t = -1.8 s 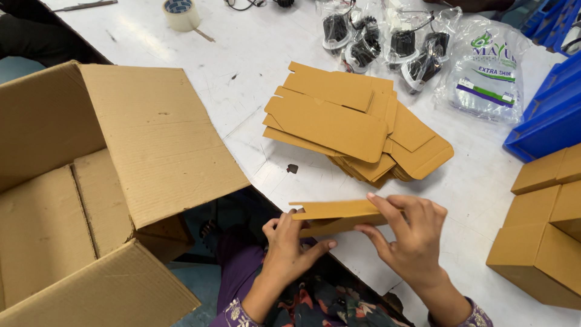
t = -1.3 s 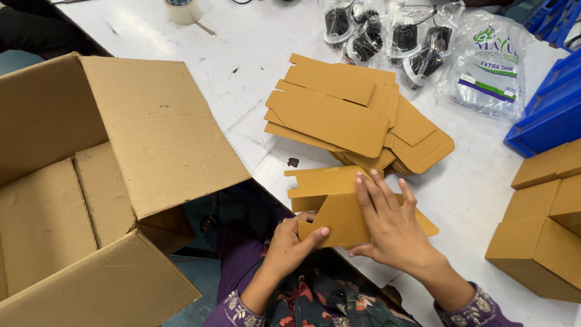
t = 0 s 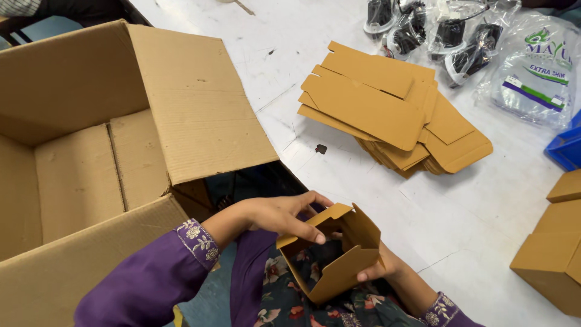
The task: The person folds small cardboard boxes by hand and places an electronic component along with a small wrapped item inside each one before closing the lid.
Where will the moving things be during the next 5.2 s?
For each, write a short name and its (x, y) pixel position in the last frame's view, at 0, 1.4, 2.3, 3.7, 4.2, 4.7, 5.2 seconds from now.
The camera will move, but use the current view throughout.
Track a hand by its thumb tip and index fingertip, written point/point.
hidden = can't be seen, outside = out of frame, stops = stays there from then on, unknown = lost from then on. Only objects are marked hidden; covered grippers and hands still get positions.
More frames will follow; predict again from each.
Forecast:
small brown cardboard box: (330, 254) (335, 257) (339, 252) (327, 251) (345, 231) (375, 206) (374, 167)
left hand: (318, 241)/(328, 209) (321, 267)/(303, 231) (323, 261)/(295, 219) (332, 295)/(327, 257) (310, 311)/(279, 217) (311, 267)/(300, 167) (364, 212)/(332, 158)
right hand: (361, 276)/(339, 216) (359, 285)/(354, 233) (355, 288)/(355, 247) (346, 288)/(344, 251) (364, 272)/(398, 202) (359, 232)/(324, 248) (472, 130)/(466, 131)

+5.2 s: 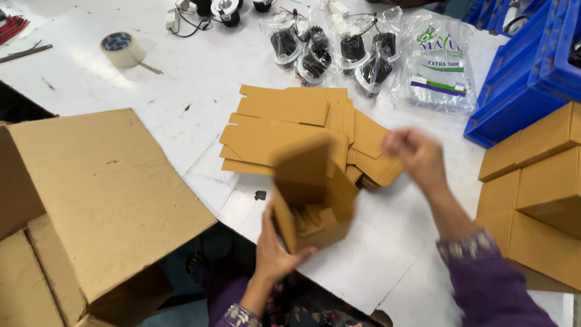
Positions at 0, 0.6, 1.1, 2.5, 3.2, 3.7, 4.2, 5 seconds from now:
small brown cardboard box: (313, 200) (331, 208) (327, 204) (324, 212) (328, 213) (324, 228) (330, 220) (325, 214)
plastic-wrapped downlight with wired white driver: (372, 73) (367, 85) (414, 72) (318, 226) (319, 222) (325, 223) (326, 233) (329, 226)
plastic-wrapped downlight with wired white driver: (353, 50) (353, 50) (359, 81) (399, 133) stops
left hand: (315, 251)/(270, 201) (326, 245)/(285, 199) (325, 244)/(283, 198) (317, 258)/(284, 200) (316, 260)/(285, 203) (319, 263)/(312, 230) (307, 211)/(308, 199) (318, 239)/(313, 229)
right hand: (393, 139)/(389, 140) (357, 97)/(366, 77) (438, 66)/(433, 61) (346, 235)/(319, 240) (395, 244)/(379, 226) (403, 229)/(405, 214) (412, 239)/(414, 212) (350, 240)/(353, 237)

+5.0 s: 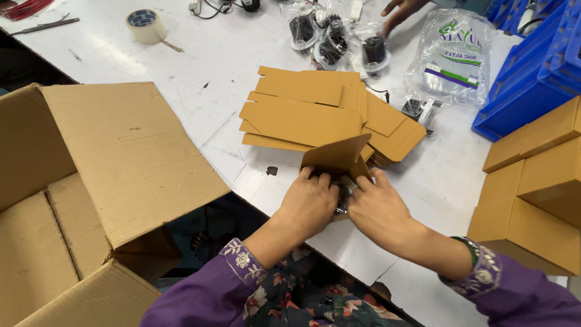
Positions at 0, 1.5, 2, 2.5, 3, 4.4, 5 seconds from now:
plastic-wrapped downlight with wired white driver: (340, 195) (325, 188) (327, 192) (325, 190) (324, 187) (331, 189) (343, 190)
left hand: (329, 205)/(325, 195) (298, 209)/(297, 195) (290, 202)/(292, 189) (307, 213)/(302, 192) (330, 243)/(330, 224) (309, 188)/(301, 169) (325, 194)/(299, 172)
right hand: (360, 207)/(363, 205) (322, 208)/(322, 203) (357, 231)/(351, 210) (345, 204)/(332, 199) (342, 210)/(336, 206) (332, 231)/(339, 217) (388, 208)/(385, 196)

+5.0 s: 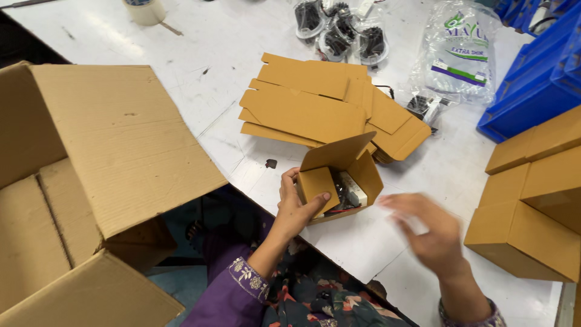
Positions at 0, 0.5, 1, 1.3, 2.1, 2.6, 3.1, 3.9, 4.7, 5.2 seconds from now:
small brown cardboard box: (339, 182) (334, 183) (333, 203) (332, 200) (329, 199) (329, 195) (373, 200) outside (533, 231) (533, 231)
small brown cardboard box: (304, 107) (304, 107) (304, 107) (304, 107) (304, 107) (304, 107) (304, 107) (304, 107) (307, 106) (313, 183)
left hand: (328, 194)/(301, 170) (324, 194)/(304, 161) (318, 242)/(317, 207) (321, 230)/(318, 204) (315, 224)/(321, 210) (316, 226)/(319, 211) (276, 203)/(279, 194) (325, 203)/(326, 198) (320, 206)/(321, 202) (248, 202)/(258, 182)
right hand: (394, 213)/(391, 200) (341, 189)/(346, 147) (358, 235)/(346, 196) (348, 230)/(344, 195) (346, 221)/(340, 204) (341, 225)/(340, 207) (370, 236)/(375, 176) (574, 250)/outside (336, 151)/(344, 101) (356, 246)/(355, 191)

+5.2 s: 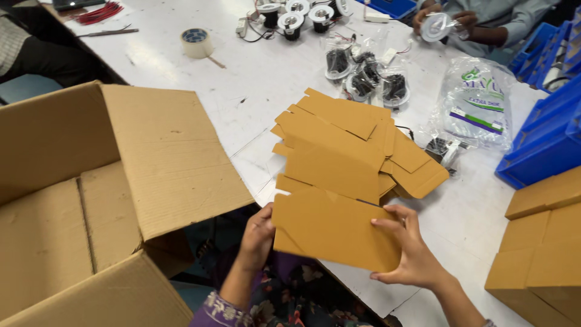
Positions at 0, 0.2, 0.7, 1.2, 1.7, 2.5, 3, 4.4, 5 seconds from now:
small brown cardboard box: (334, 211) (333, 208) (328, 224) (314, 264) (303, 274) (304, 286) (290, 302) (283, 275) (260, 300)
left hand: (275, 220)/(285, 203) (269, 209)/(274, 199) (295, 229)/(287, 212) (267, 264)/(263, 251) (268, 302)/(265, 279) (253, 289)/(263, 284) (271, 322)/(285, 307) (251, 271)/(236, 245) (283, 316)/(280, 301)
right hand: (372, 276)/(374, 222) (366, 266)/(374, 220) (361, 298)/(356, 232) (306, 276)/(315, 208) (297, 289)/(300, 226) (297, 297)/(296, 233) outside/(284, 261) (308, 244)/(305, 232) outside/(280, 244)

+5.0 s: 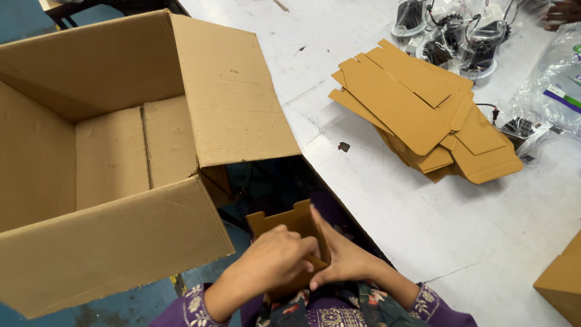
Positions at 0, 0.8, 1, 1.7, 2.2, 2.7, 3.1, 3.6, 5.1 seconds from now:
small brown cardboard box: (289, 250) (299, 241) (293, 247) (298, 264) (300, 262) (292, 260) (302, 255) (304, 262) (305, 245)
left hand: (311, 267)/(309, 253) (291, 239)/(286, 212) (264, 201)/(276, 191) (303, 234)/(315, 231) (292, 259)/(304, 222) (292, 265)/(302, 221) (275, 226)/(285, 202) (297, 271)/(284, 239) (306, 277)/(297, 241)
right hand: (309, 285)/(316, 202) (317, 262)/(333, 196) (316, 270)/(329, 199) (323, 284)/(318, 237) (324, 278)/(324, 236) (319, 272)/(320, 230) (328, 277)/(315, 248) (334, 286)/(316, 262) (324, 265)/(314, 236)

